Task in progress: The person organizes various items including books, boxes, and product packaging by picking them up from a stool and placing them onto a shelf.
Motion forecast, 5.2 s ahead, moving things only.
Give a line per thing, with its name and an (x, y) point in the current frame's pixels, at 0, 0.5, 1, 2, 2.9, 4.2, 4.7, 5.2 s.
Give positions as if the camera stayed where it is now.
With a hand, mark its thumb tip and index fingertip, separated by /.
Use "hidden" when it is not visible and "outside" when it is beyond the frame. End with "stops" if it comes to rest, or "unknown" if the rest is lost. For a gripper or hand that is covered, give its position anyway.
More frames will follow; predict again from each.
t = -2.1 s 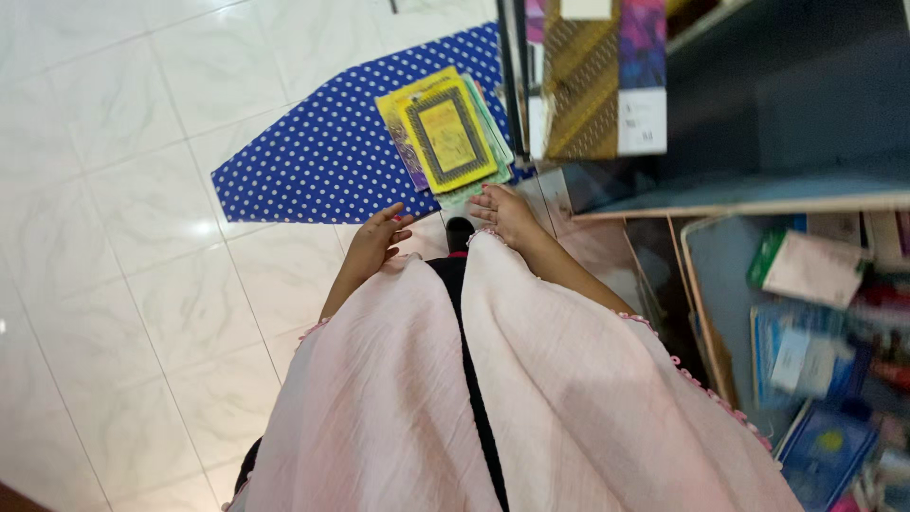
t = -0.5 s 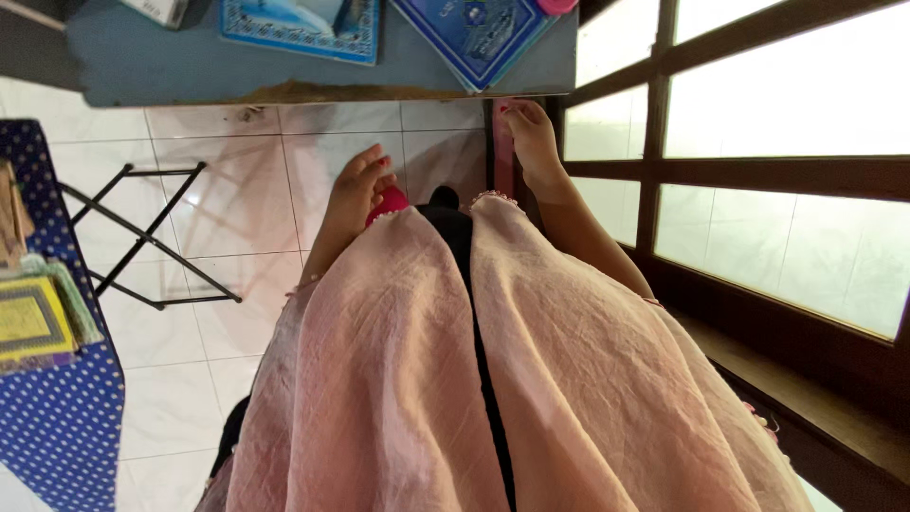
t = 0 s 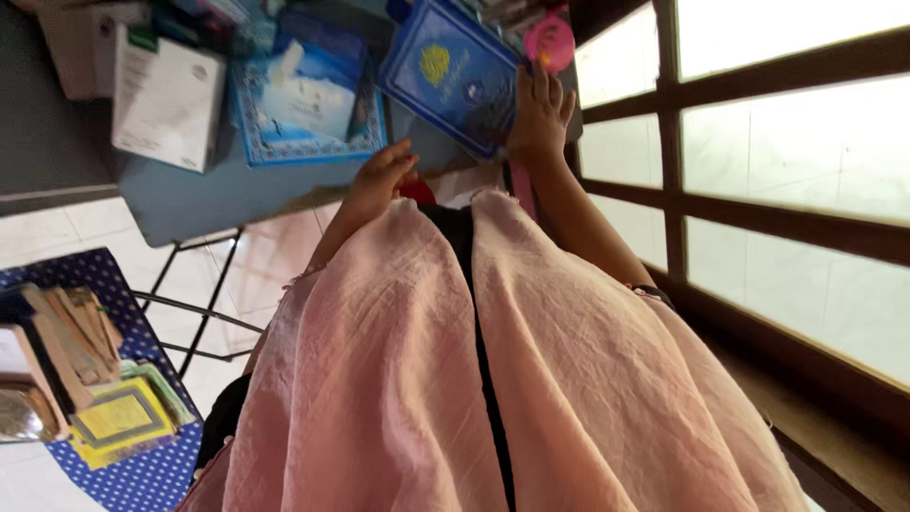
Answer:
dark blue book with gold emblem: (452, 74) (445, 71) (452, 91) (182, 420) (117, 426) (109, 418) stops
left hand: (403, 159)/(404, 143) (405, 150)/(408, 139) (428, 196)/(433, 188) (247, 442)/(244, 424) outside (224, 478)/(219, 460) (270, 407)/(263, 387) (398, 327)/(394, 307)
right hand: (493, 129)/(527, 63) (482, 132)/(520, 56) (508, 106)/(512, 83) (242, 398)/(232, 379) (142, 404)/(146, 405) (226, 372)/(233, 364) (308, 307)/(307, 298) (501, 193)/(502, 194)

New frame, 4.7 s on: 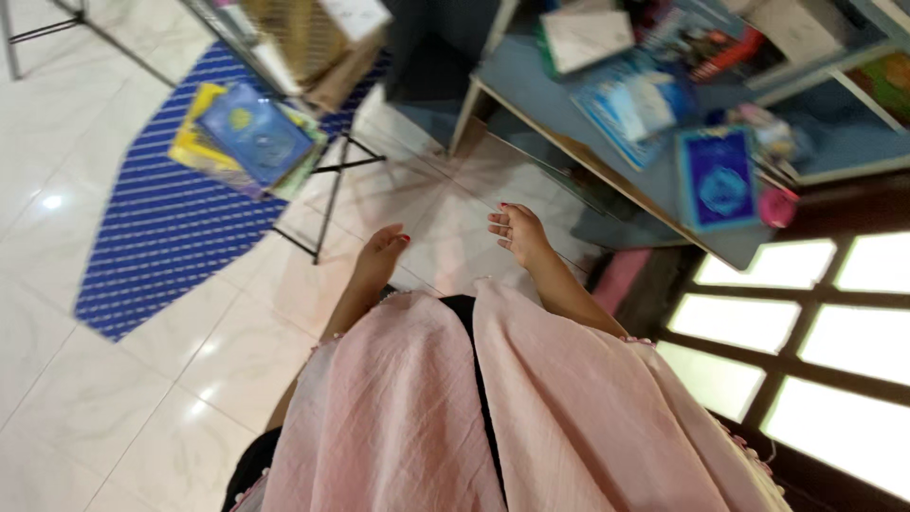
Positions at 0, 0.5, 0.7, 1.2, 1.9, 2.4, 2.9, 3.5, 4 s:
purple book with turquoise border: (719, 178) (719, 178) (719, 178) (719, 178) (719, 178) (711, 182) (755, 164) (563, 172) (332, 322)
round pink plastic brush: (776, 206) (776, 206) (776, 206) (770, 216) (701, 130) (715, 103) stops
left hand: (404, 240)/(401, 228) (563, 273)/(558, 264) (599, 293)/(593, 288) (660, 204)/(652, 201) (635, 193)/(629, 192) (662, 197)/(656, 197) (624, 234)/(616, 232) (537, 266)/(530, 246) (365, 396)/(355, 371)
right hand: (507, 208)/(501, 206) (685, 265)/(681, 267) (777, 262)/(764, 259) (742, 230)/(789, 231) (697, 146)/(717, 111) (708, 222)/(755, 195) (774, 188)/(784, 171) (616, 195)/(609, 173) (379, 301)/(369, 296)

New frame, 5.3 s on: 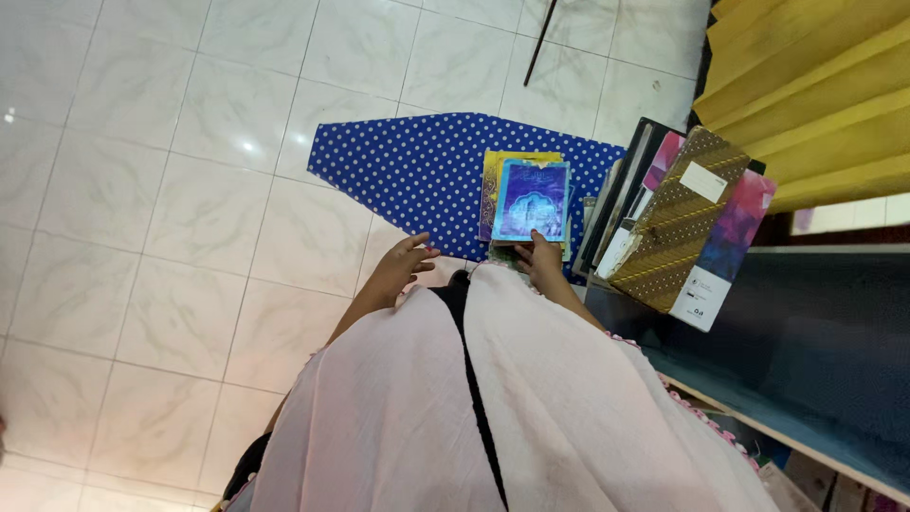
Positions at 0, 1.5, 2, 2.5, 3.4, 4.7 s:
light blue book with ornate border: outside outside outside outside outside (371, 504)
left hand: (427, 250)/(425, 237) outside/(511, 508) outside outside outside outside
right hand: (534, 232)/(533, 233) outside outside outside outside outside

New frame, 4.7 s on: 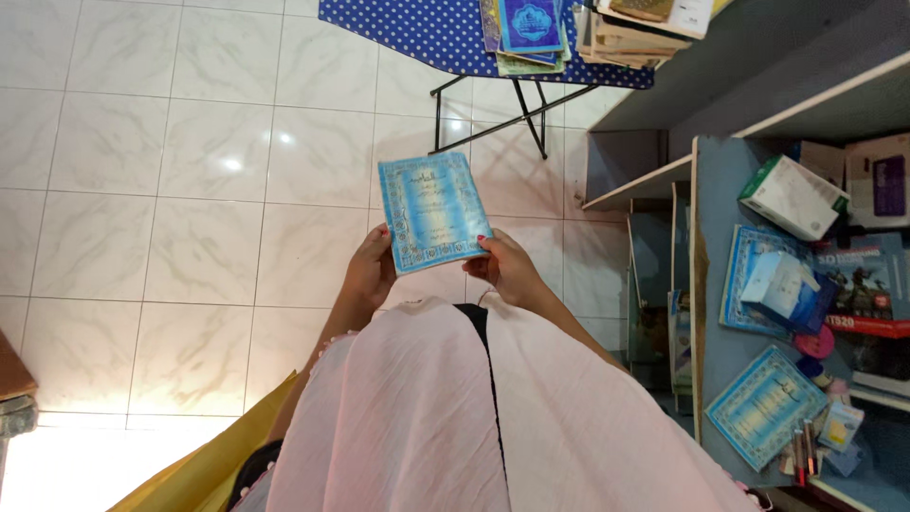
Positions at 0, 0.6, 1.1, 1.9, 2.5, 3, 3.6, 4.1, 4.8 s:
light blue book with ornate border: (435, 210) (512, 103) (490, 20) (528, 15) (532, 7) stops
light blue book with ornate border: (766, 407) (766, 407) (766, 407) (766, 407) (766, 407) (766, 407) (766, 407) (766, 407) (846, 393)
left hand: (386, 234)/(403, 226) (479, 107)/(490, 109) (453, 30)/(461, 28) outside (509, 1)/(513, 9) (587, 209)/(587, 217) (635, 356)/(632, 361) (698, 304)/(691, 305) (709, 344)/(701, 334)
right hand: (484, 238)/(473, 237) (560, 146)/(542, 153) (576, 25)/(544, 50) (552, 48)/(555, 56) (566, 116)/(564, 124) (595, 317)/(595, 315) (588, 448)/(588, 444) (682, 406)/(685, 412) (787, 423)/(800, 430)

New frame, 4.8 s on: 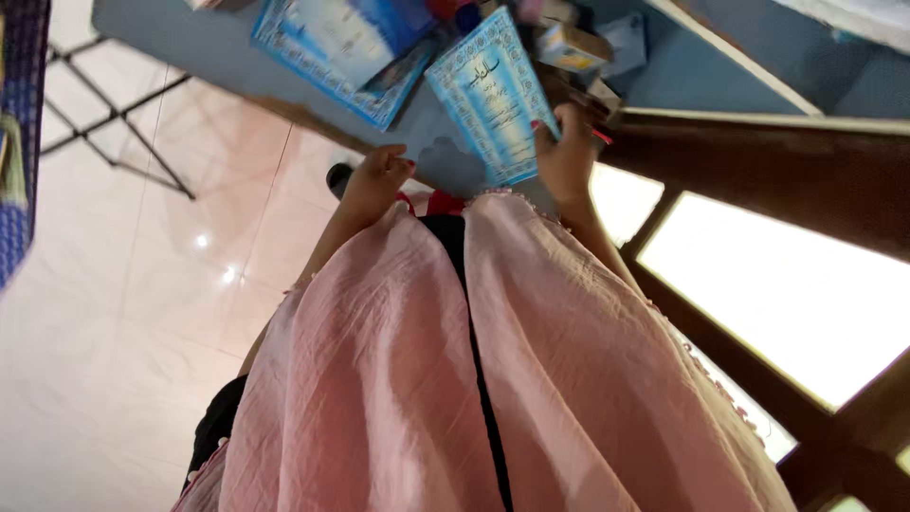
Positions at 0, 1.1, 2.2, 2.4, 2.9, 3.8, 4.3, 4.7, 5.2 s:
light blue book with ornate border: (495, 100) (202, 370) outside outside outside outside stops
left hand: (406, 170)/(402, 156) (224, 357)/(227, 335) (32, 367)/(32, 343) outside outside (7, 271)/(25, 262) (214, 293)/(225, 278) (218, 231)/(231, 216) (218, 33)/(220, 21)
right hand: (537, 128)/(552, 120) (242, 357)/(237, 349) outside outside outside (71, 193)/(79, 183) (334, 342)/(338, 332) (362, 316)/(363, 306) (337, 127)/(354, 108)

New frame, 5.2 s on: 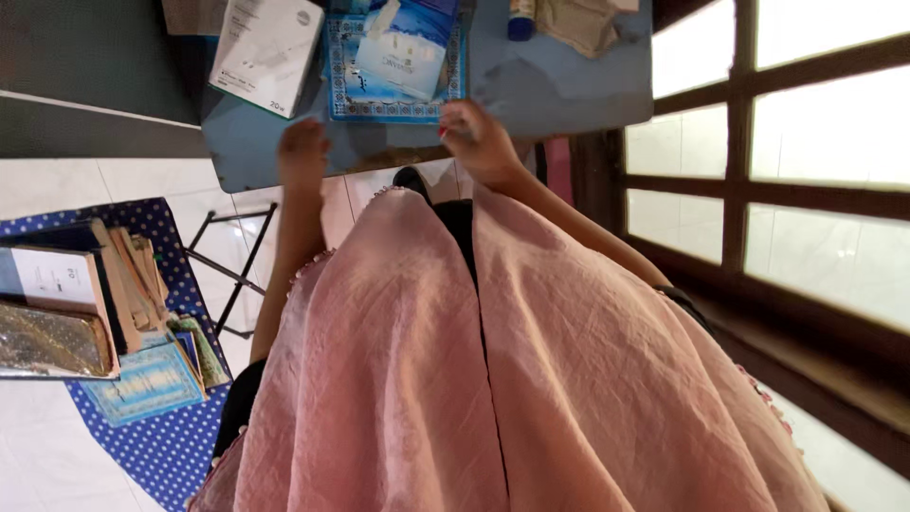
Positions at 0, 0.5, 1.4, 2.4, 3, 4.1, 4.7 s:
light blue book with ornate border: (395, 74) (391, 87) (341, 182) (362, 450) (217, 430) (111, 412) (129, 395)
blue and white product box: (407, 46) (421, 36) (461, 24) (468, 42) stops
left hand: (314, 144)/(308, 138) (380, 110)/(379, 120) (361, 242)/(351, 233) (424, 461)/(409, 457) (281, 423)/(264, 419) outside (191, 474)/(192, 457)
right hand: (448, 137)/(450, 115) (458, 115)/(427, 83) (451, 102)/(433, 61) (367, 415)/(365, 413) (232, 385)/(243, 379) (156, 379)/(158, 383) (207, 363)/(210, 359)

